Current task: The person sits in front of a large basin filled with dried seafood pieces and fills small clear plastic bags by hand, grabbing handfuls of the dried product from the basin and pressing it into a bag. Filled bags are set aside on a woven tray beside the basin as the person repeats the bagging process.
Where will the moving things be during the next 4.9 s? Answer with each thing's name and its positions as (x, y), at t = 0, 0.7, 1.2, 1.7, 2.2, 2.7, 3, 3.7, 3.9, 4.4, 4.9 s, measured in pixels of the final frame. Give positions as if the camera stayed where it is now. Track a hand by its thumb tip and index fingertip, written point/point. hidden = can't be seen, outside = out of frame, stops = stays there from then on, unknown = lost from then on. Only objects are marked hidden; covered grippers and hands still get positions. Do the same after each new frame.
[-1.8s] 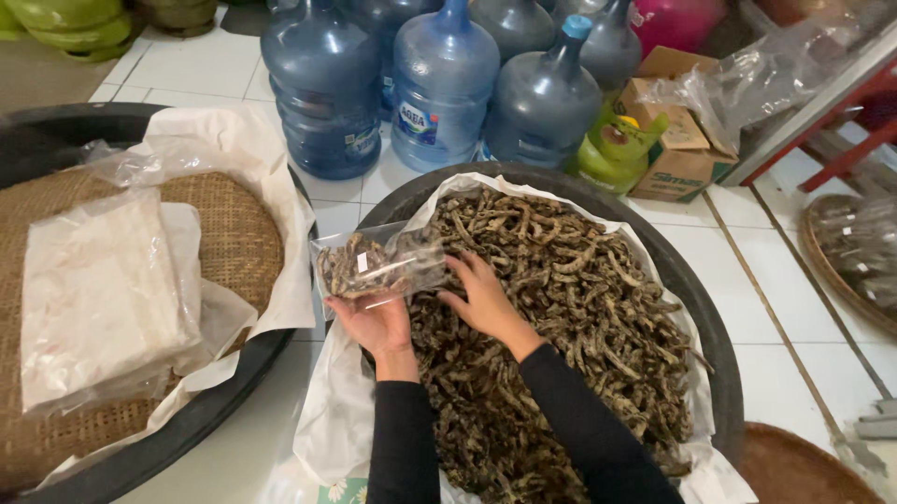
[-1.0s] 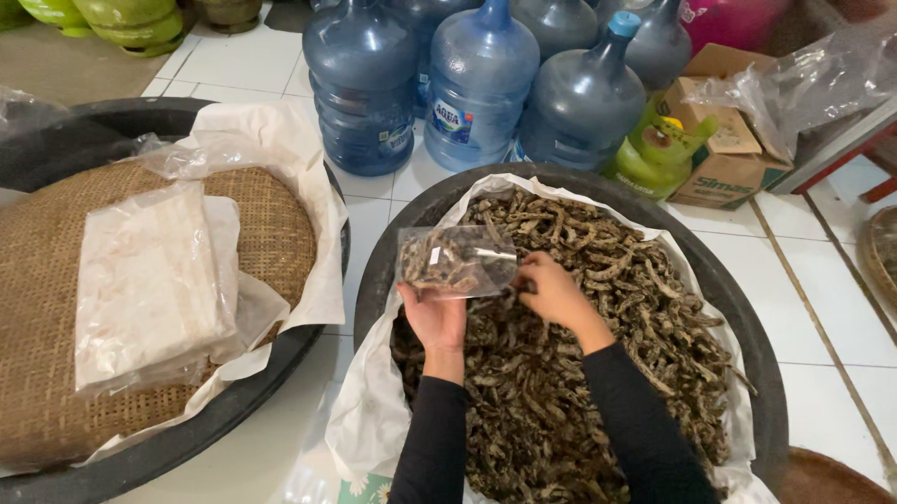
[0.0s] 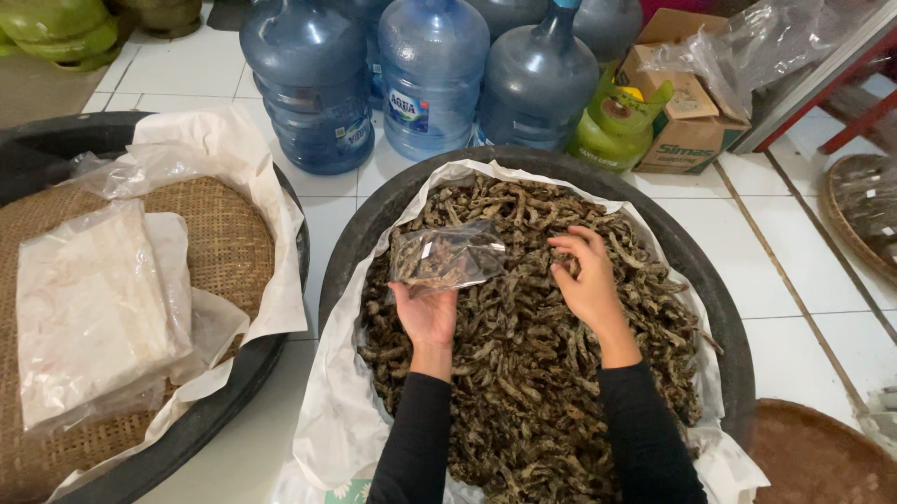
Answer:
small clear plastic bag of dried fish: (446, 256) (452, 252) (463, 253) (462, 252) (475, 257) (472, 256) (459, 247) (435, 244) (403, 237) (437, 230) (448, 229)
left hand: (388, 281)/(414, 247) (394, 276)/(420, 243) (408, 275)/(442, 245) (403, 274)/(434, 246) (414, 258)/(449, 234) (413, 254)/(448, 230) (400, 256)/(434, 229) (377, 255)/(406, 228) (342, 266)/(365, 231) (373, 246)/(404, 216) (398, 233)/(432, 212)
right hand: (553, 265)/(550, 243) (557, 239)/(564, 229) (520, 256)/(522, 246) (542, 259)/(556, 233) (512, 265)/(528, 257) (520, 273)/(513, 259) (518, 278)/(512, 265) (503, 285)/(489, 278) (461, 292)/(468, 265) (511, 256)/(518, 213) (496, 254)/(481, 234)

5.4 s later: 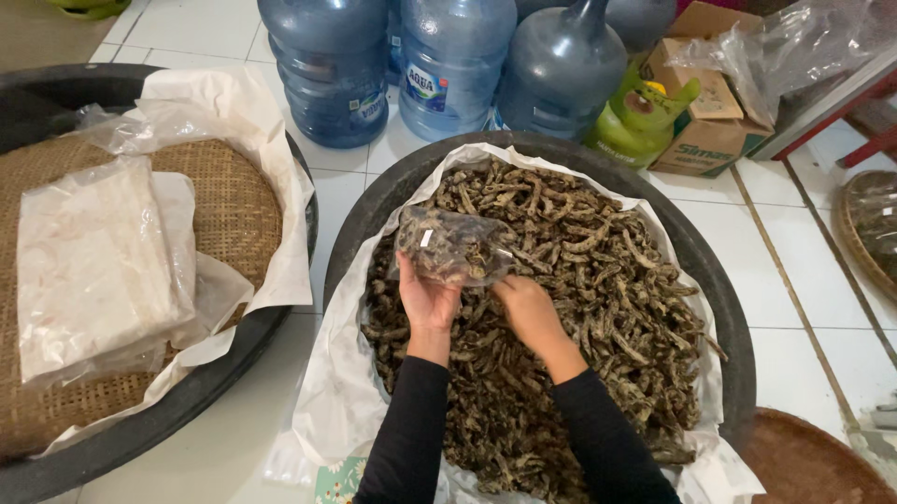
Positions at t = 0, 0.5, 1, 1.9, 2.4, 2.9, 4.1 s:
small clear plastic bag of dried fish: (453, 246) (449, 246) (459, 249) (431, 239) (448, 239) (507, 271) outside
left hand: (399, 255)/(423, 233) (391, 253)/(415, 225) (407, 253)/(435, 232) (375, 255)/(402, 227) (387, 245)/(414, 218) (486, 266)/(510, 256) outside/(183, 499)
right hand: (498, 301)/(490, 286) (518, 293)/(518, 277) (525, 277)/(532, 268) (465, 308)/(463, 291) (529, 269)/(533, 266) (541, 328)/(542, 283) outside

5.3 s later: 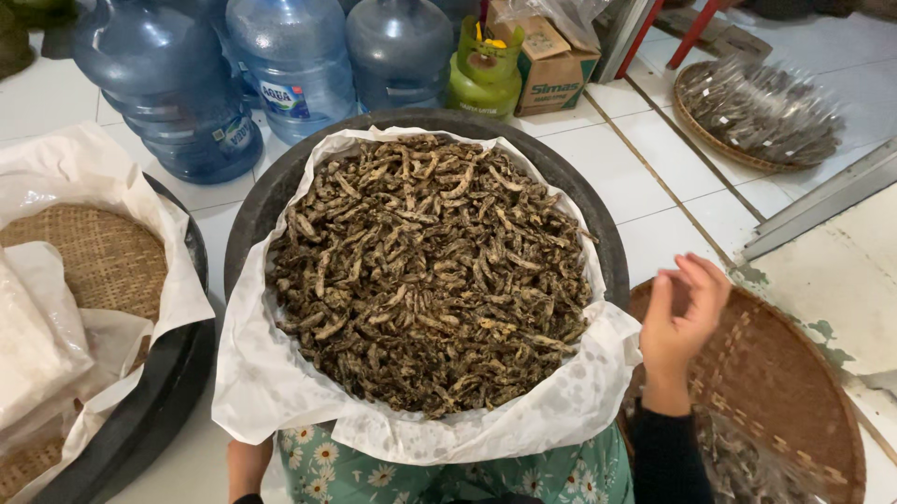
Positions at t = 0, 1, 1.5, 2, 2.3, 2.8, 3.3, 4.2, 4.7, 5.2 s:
small clear plastic bag: hidden (326, 289) (396, 232) (402, 210) (482, 213) (356, 215) (364, 180) (370, 177) (356, 182) (358, 174)
handful of dried fish: hidden hidden hidden hidden hidden hidden hidden (418, 79) (369, 112) (359, 96)
left hand: (280, 414)/(270, 401) (392, 346)/(332, 325) (471, 259)/(441, 225) (397, 215)/(352, 190) (486, 232)/(469, 204) (286, 216)/(308, 216) (289, 198)/(324, 191) (303, 205)/(350, 186) (297, 209)/(340, 181) (301, 192)/(342, 171)
right hand: (663, 276)/(678, 261) (484, 237)/(484, 221) (457, 260)/(451, 241) (433, 271)/(416, 244) (459, 240)/(473, 198) (436, 215)/(427, 178) (442, 154)/(390, 130) (404, 97)/(421, 57) (361, 126)/(362, 97) (347, 120)/(347, 85)

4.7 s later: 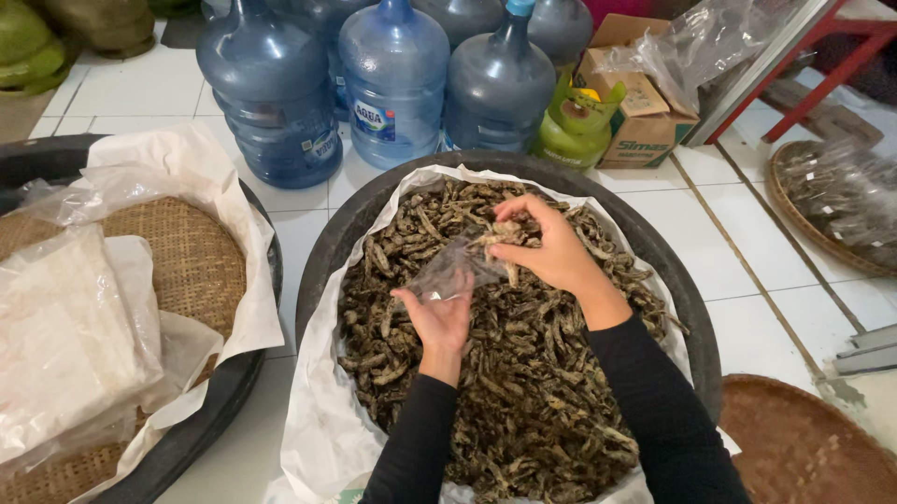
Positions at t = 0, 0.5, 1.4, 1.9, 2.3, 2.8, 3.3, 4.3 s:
small clear plastic bag: (453, 272) (459, 269) (459, 258) (458, 254) (462, 263) (474, 269) (465, 279) (434, 268)
handful of dried fish: (505, 238) (499, 222) (464, 262) (454, 262) (460, 270) (470, 277) hidden hidden
left hand: (390, 293)/(435, 266) (400, 282)/(441, 258) (393, 283)/(432, 255) (391, 277)/(430, 253) (394, 279)/(436, 254) (402, 278)/(448, 257) (415, 276)/(433, 261) (387, 272)/(404, 255)
right hand: (493, 251)/(500, 222) (480, 243)/(488, 208) (565, 208)/(561, 206) (517, 243)/(505, 214) (516, 246)/(493, 223) (530, 261)/(523, 241) (502, 303)/(484, 282) (678, 243)/(715, 232)

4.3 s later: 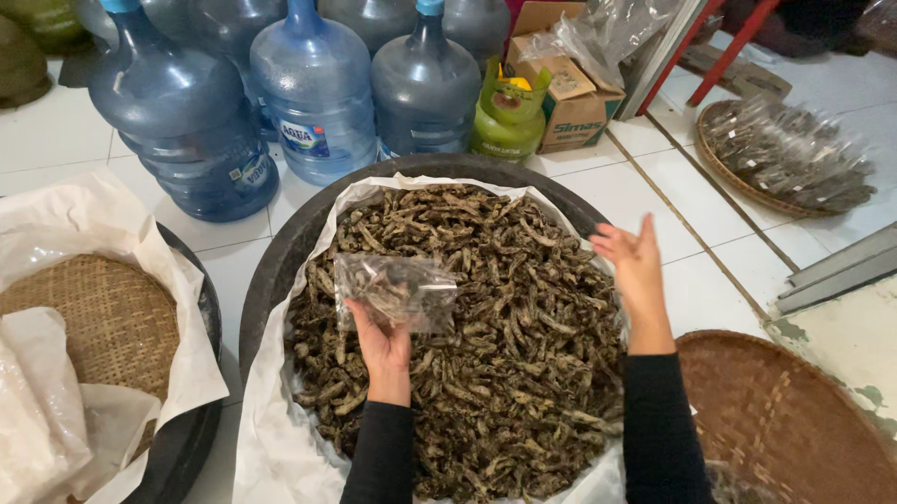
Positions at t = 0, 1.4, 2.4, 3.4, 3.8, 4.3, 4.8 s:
small clear plastic bag: (395, 293) (386, 263) (404, 273) (385, 276) (402, 284) stops
handful of dried fish: hidden (448, 186) (450, 231) hidden hidden hidden hidden
left hand: (347, 306)/(362, 284) (342, 287)/(356, 268) (377, 291)/(396, 276) (366, 281)/(385, 263) (364, 285)/(388, 267) (379, 280)/(399, 265) (355, 290)/(378, 271)
right hand: (620, 233)/(652, 216) (457, 204)/(464, 190) (446, 253)/(426, 242) (447, 299)/(424, 274) (457, 292)/(452, 283) (448, 300)/(429, 271) (465, 315)/(461, 301)

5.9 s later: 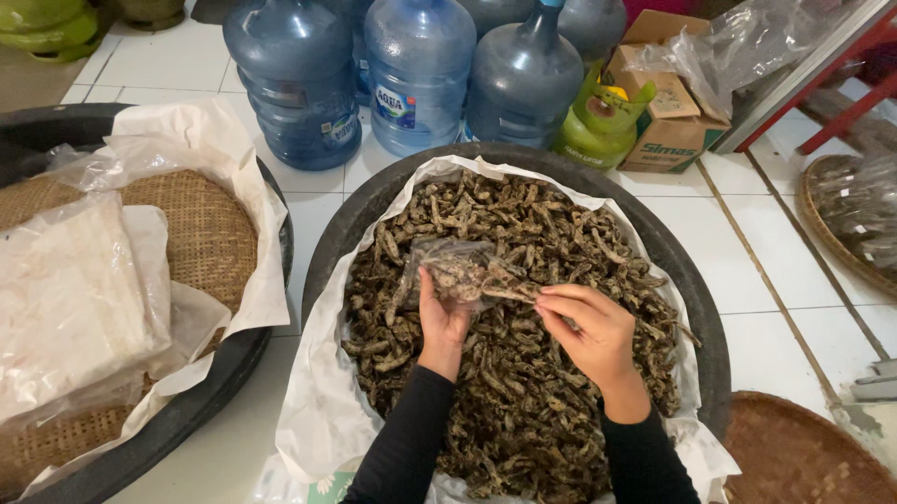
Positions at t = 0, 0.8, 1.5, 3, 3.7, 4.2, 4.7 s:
small clear plastic bag: (460, 274) (482, 274) (599, 335) outside hidden hidden hidden
left hand: (419, 269)/(441, 258) (462, 269)/(476, 263) (615, 345)/(621, 336) (214, 444)/(177, 436) (306, 399)/(268, 368) (300, 353)/(298, 354) (185, 492)/outside
right hand: (541, 304)/(543, 297) (520, 303)/(522, 295) (623, 410)/(637, 360) outside unknown

